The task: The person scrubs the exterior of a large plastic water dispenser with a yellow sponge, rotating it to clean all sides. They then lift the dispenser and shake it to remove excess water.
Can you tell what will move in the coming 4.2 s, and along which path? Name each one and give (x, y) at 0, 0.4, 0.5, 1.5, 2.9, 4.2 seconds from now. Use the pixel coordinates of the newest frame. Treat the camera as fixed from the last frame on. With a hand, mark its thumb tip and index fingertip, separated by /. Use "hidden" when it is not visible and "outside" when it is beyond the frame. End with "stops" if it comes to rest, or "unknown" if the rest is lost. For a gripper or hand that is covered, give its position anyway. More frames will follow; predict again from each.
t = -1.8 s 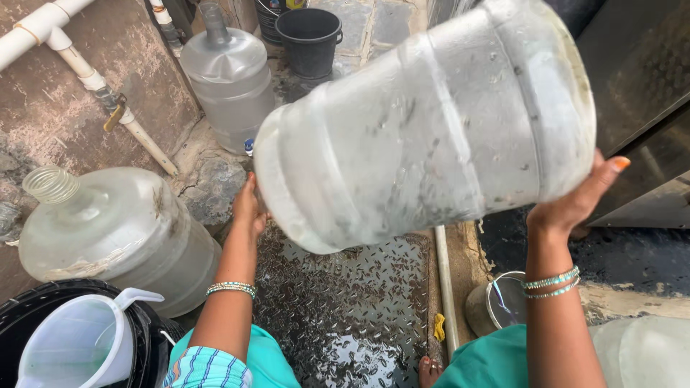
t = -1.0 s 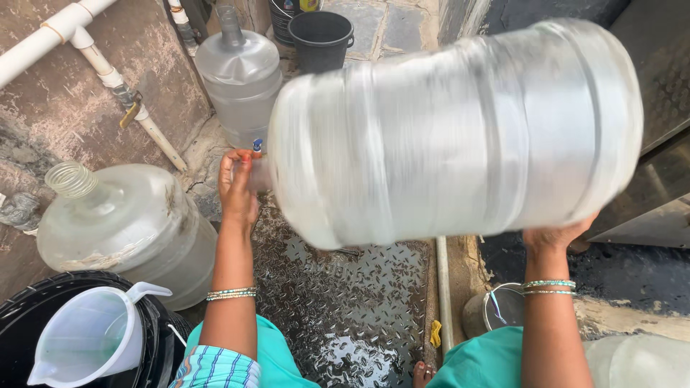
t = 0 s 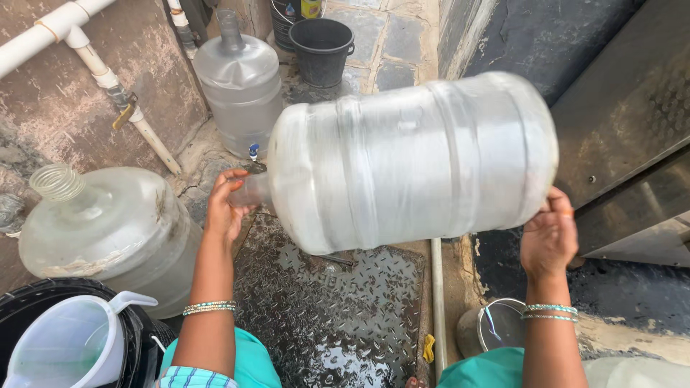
large translucent plastic water jug: (405, 164) (410, 186) (403, 195) (425, 169) (391, 243) (372, 270)
left hand: (237, 185)/(242, 182) (246, 174)/(256, 182) (251, 177)/(260, 187) (219, 165)/(224, 173) (266, 197)/(265, 227) (266, 215)/(251, 237)
right hand: (556, 212)/(535, 186) (564, 210)/(522, 190) (548, 207)/(509, 196) (568, 207)/(525, 178) (493, 216)/(491, 228) (460, 231)/(468, 251)

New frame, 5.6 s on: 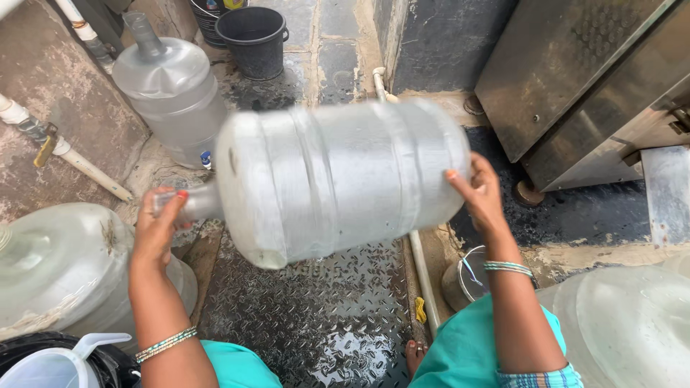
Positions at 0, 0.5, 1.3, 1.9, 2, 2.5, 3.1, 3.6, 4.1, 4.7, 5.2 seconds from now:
large translucent plastic water jug: (336, 179) (367, 142) (343, 118) (348, 213) (352, 238) (390, 140) (351, 230) (358, 127) (362, 162) (355, 138) (370, 157)
left hand: (185, 199)/(183, 200) (147, 182)/(163, 182) (120, 189)/(122, 179) (200, 191)/(215, 213) (223, 204)/(226, 227) (171, 177)/(177, 178) (220, 207)/(218, 224) (142, 180)/(146, 176) (197, 182)/(208, 195) (150, 194)/(146, 177) (172, 172)/(195, 182)
right hand: (454, 176)/(455, 166) (523, 165)/(484, 141) (532, 169)/(501, 143) (462, 172)/(445, 182) (435, 185)/(439, 198) (549, 166)/(515, 129) (443, 183)/(448, 202) (555, 159)/(516, 130) (505, 157)/(488, 146) (512, 168)/(497, 147) (532, 168)/(499, 145)

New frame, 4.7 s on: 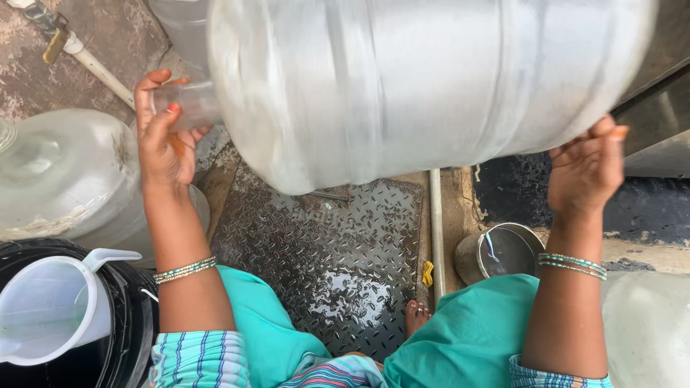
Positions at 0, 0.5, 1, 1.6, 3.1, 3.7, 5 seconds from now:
large translucent plastic water jug: (415, 75) (421, 104) (391, 125) (395, 115) (386, 201) (417, 101) (414, 105)
left hand: (177, 110)/(173, 91) (200, 91)/(223, 108) (213, 119)/(210, 121) (193, 101)/(207, 118) (246, 149)/(249, 173) (143, 108)/(167, 121) (169, 96)/(184, 109)
right hand: (594, 136)/(576, 109) (610, 140)/(568, 111) (536, 142)/(526, 142) (586, 139)/(578, 118) (483, 158)/(498, 179) (622, 151)/(592, 102) (582, 146)/(556, 119)

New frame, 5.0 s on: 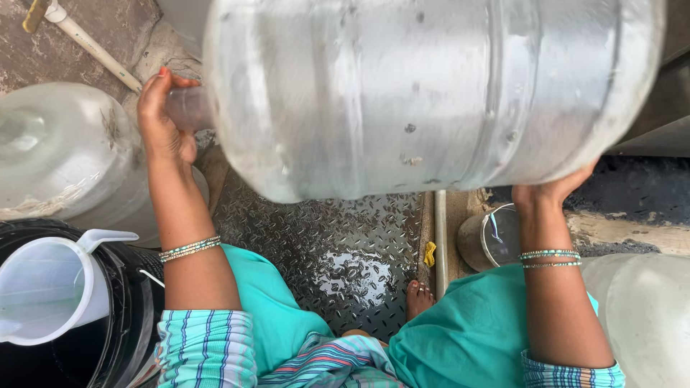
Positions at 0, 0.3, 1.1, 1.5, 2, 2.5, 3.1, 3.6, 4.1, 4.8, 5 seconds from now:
large translucent plastic water jug: (420, 88) (373, 189) (446, 87) (375, 178) (439, 52) (402, 96) (399, 72) (421, 79) (378, 173) (459, 70) (394, 122)
left hand: (160, 76)/(176, 91) (243, 123)/(242, 146) (165, 79)/(185, 84) (233, 119)/(236, 156) (128, 81)/(157, 71) (206, 89)/(214, 105) (192, 92)/(183, 84) (182, 82)/(193, 96) (231, 110)/(230, 126) (179, 79)/(184, 75) (217, 89)/(227, 107)
right hand: (594, 134)/(568, 106) (483, 148)/(482, 173) (629, 133)/(599, 91) (485, 151)/(484, 166) (641, 151)/(613, 89) (568, 123)/(552, 107) (569, 120)/(544, 100) (608, 140)/(574, 103) (495, 148)/(490, 161) (627, 142)/(573, 100) (554, 122)/(511, 123)

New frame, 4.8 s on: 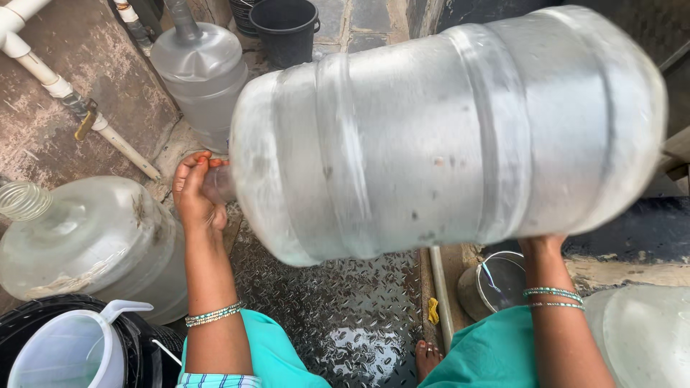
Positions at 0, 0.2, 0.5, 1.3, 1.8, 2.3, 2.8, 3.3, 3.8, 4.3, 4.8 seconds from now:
large translucent plastic water jug: (433, 140) (386, 182) (375, 243) (386, 172) (387, 161) (418, 137) (363, 245) (434, 145) (378, 229) (406, 118) (382, 187)
left hand: (203, 162)/(207, 158) (233, 166)/(240, 179) (257, 199)/(244, 213) (227, 170)/(230, 186) (204, 169)/(224, 176) (192, 159)/(215, 164) (245, 178)/(238, 197) (165, 178)/(166, 163) (244, 190)/(257, 215) (201, 167)/(206, 161) (232, 179)/(243, 191)
right hand: (585, 188)/(535, 155) (525, 174)/(491, 176) (465, 204)/(475, 218) (546, 174)/(512, 161) (509, 172)/(512, 158) (578, 182)/(557, 148) (457, 208)/(466, 228) (580, 176)/(528, 142) (477, 190)/(475, 210) (582, 182)/(546, 150) (526, 178)/(497, 174)

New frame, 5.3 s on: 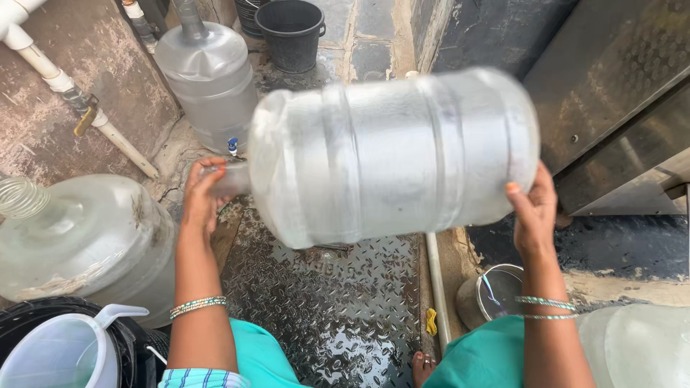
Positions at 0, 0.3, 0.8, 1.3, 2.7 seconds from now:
large translucent plastic water jug: (386, 160) (418, 155) (370, 249) (406, 119) (406, 155)
left hand: (221, 173)/(222, 168) (181, 156)/(191, 161) (247, 197)/(249, 219) (137, 164)/(160, 139) (223, 162)/(227, 170)
right hand: (515, 188)/(513, 165) (650, 200)/(604, 138) (456, 211)/(468, 228) (591, 187)/(547, 155) (573, 191)/(533, 164)

